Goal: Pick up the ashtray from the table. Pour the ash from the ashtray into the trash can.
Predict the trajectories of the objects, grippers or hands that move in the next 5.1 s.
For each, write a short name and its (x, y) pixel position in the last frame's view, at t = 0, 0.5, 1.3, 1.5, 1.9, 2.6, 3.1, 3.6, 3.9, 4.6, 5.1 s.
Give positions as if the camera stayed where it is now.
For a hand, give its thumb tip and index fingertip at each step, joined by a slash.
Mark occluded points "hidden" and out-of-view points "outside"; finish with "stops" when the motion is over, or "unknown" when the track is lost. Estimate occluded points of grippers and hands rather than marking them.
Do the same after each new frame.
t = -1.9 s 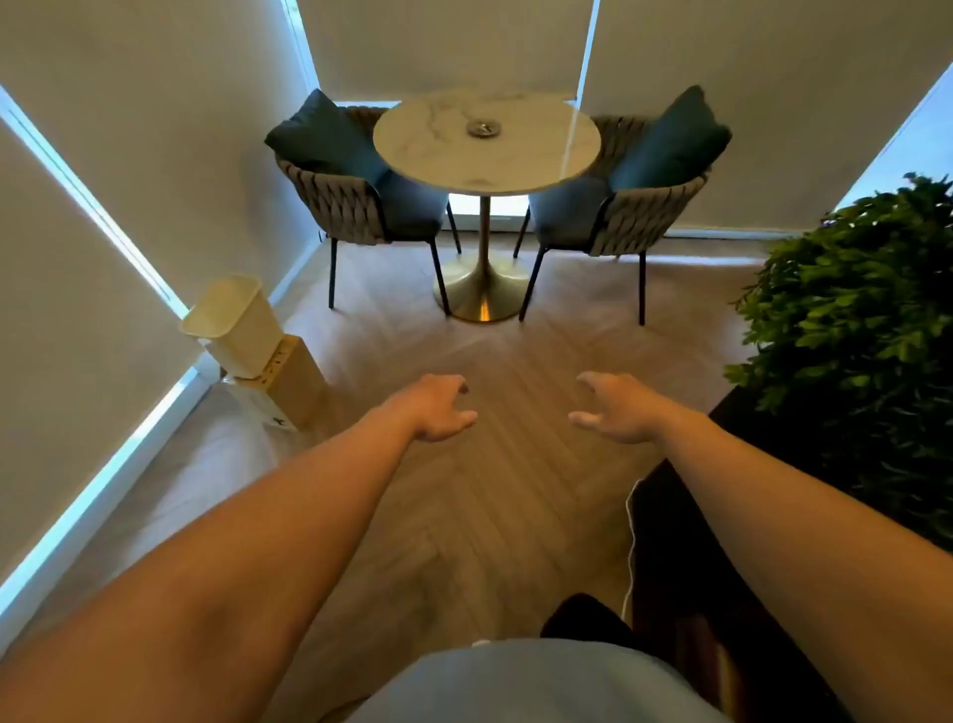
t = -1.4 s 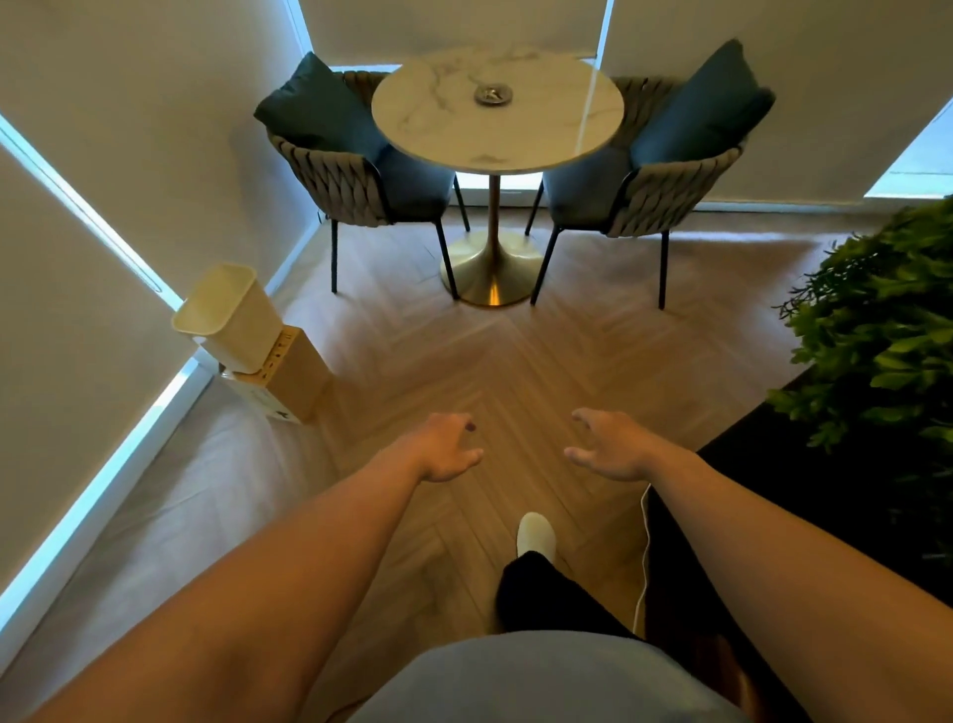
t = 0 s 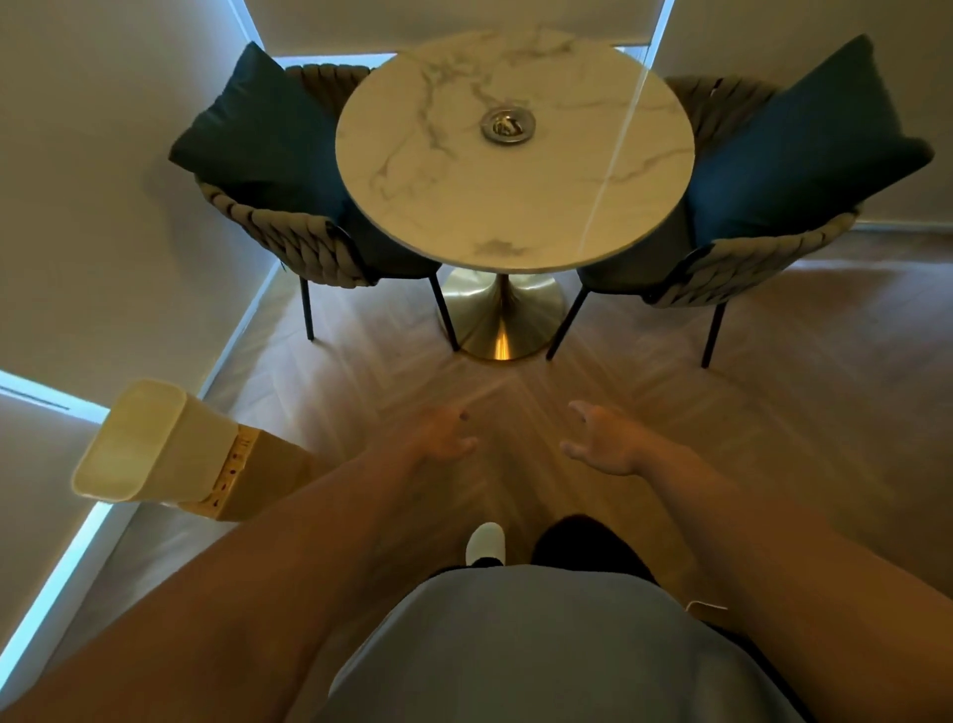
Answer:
round metal ashtray: (508, 125) (508, 125) (508, 125) (508, 125) (508, 125) (512, 122) (512, 100) (505, 59) (503, 46) (506, 70) (501, 121)
left hand: (476, 441)/(466, 414) (489, 332)/(478, 316) (509, 216)/(496, 210) (498, 181)/(489, 176) (483, 132)/(478, 117) (508, 141)/(495, 105) (510, 115)/(505, 72) (499, 84)/(489, 41) (493, 74)/(487, 29) (501, 97)/(483, 56) (518, 166)/(463, 110)
right hand: (559, 448)/(572, 402) (556, 332)/(563, 304) (556, 214)/(562, 199) (550, 186)/(558, 174) (527, 128)/(542, 110) (510, 138)/(533, 103) (510, 121)/(528, 91) (503, 72)/(524, 40) (499, 59)/(526, 29) (505, 86)/(529, 46) (521, 130)/(504, 77)

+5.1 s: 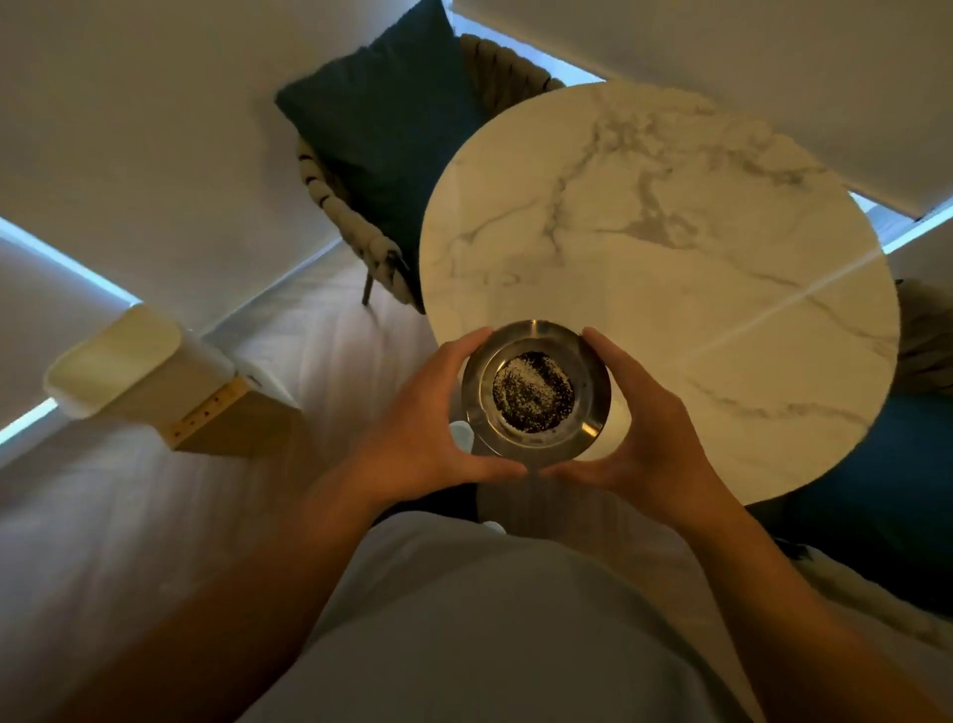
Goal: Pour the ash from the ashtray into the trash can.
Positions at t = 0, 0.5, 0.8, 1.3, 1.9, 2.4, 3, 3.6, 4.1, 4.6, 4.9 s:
round metal ashtray: (535, 394) (312, 511) (161, 587) outside outside outside outside (101, 389) (113, 387) (114, 383) (104, 374)
left hand: (525, 473)/(496, 333) (331, 598)/(214, 485) (175, 669)/(29, 589) outside outside outside outside (79, 414)/(31, 382) (63, 445)/(6, 408) (72, 459)/outside (73, 458)/outside
right hand: (536, 467)/(573, 331) (319, 594)/(267, 458) (141, 674)/(44, 559) outside outside outside outside (101, 380)/(100, 375) (114, 377)/(110, 372) (115, 374)/(105, 367) (107, 368)/(92, 362)

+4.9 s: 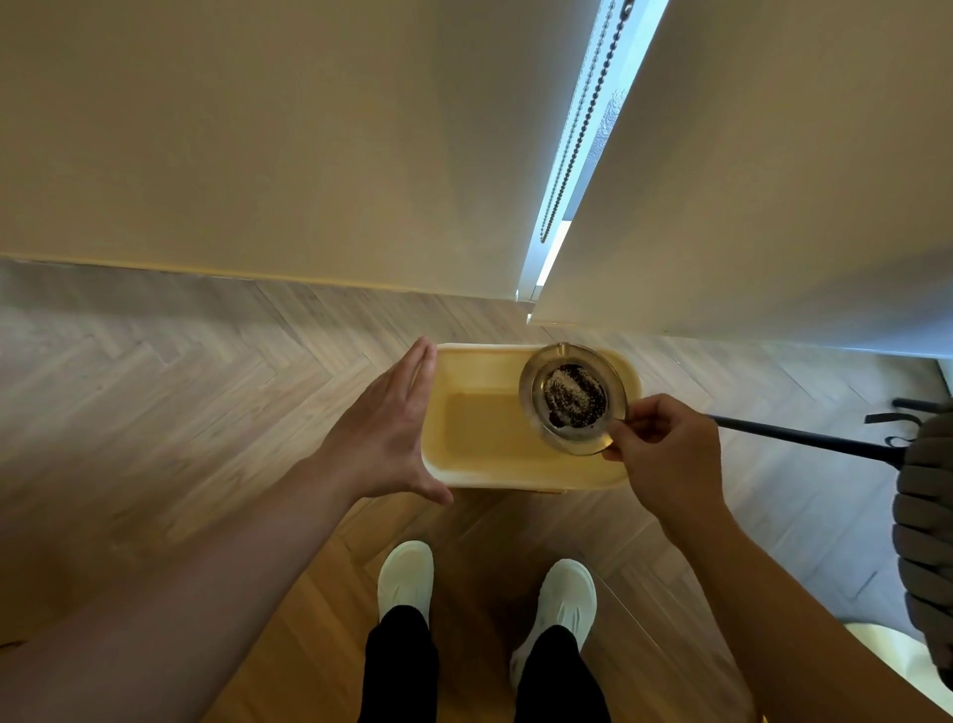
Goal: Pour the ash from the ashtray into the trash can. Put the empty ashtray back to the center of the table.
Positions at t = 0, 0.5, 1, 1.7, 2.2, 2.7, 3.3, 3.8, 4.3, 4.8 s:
round metal ashtray: (572, 398) (534, 410) (535, 411) (554, 405) (543, 398) (533, 399) (547, 407) (572, 470) (625, 621) outside
left hand: (460, 504)/(434, 340) (460, 507)/(434, 343) (458, 510)/(432, 342) (473, 495)/(440, 341) (503, 462)/(491, 340) (504, 457)/(492, 338) (545, 472)/(507, 354) (563, 575)/(506, 396) outside/(514, 449) outside
right hand: (609, 423)/(618, 414) (581, 452)/(577, 446) (581, 453)/(578, 443) (589, 438)/(590, 428) (586, 424)/(595, 409) (578, 420)/(587, 366) (555, 478)/(579, 358) (585, 577)/(625, 402) outside/(740, 496) unknown

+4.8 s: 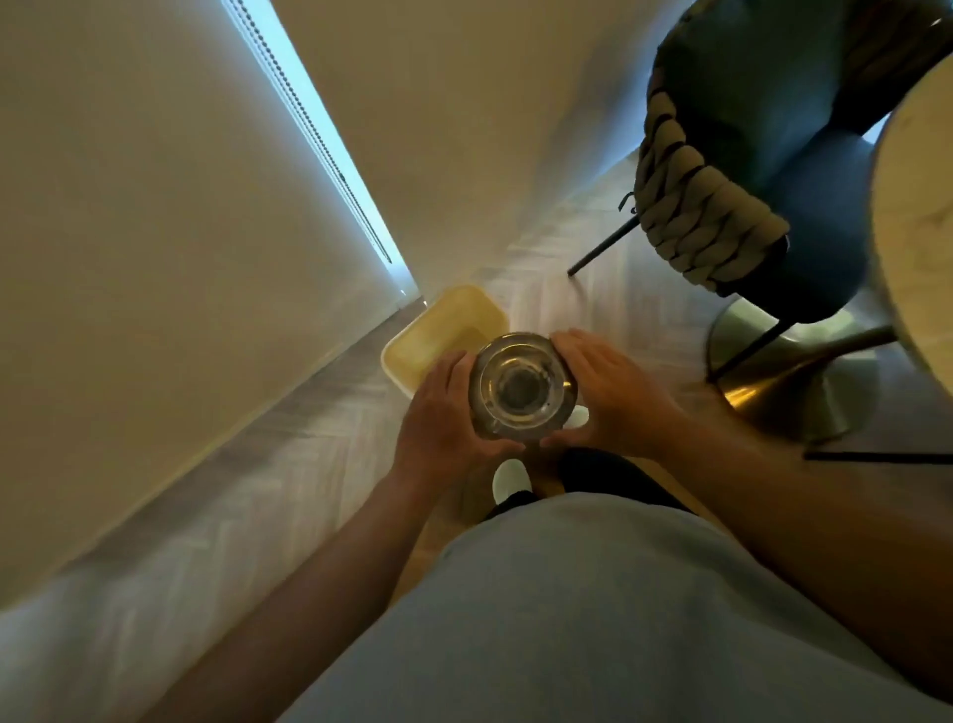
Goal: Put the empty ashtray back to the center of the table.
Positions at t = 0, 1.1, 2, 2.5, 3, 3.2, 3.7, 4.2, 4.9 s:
round metal ashtray: (523, 386) (906, 689) outside outside outside outside outside outside outside
left hand: (531, 441)/(477, 350) outside/(889, 604) outside outside outside outside outside outside outside
right hand: (538, 443)/(542, 349) outside outside outside outside outside outside outside outside

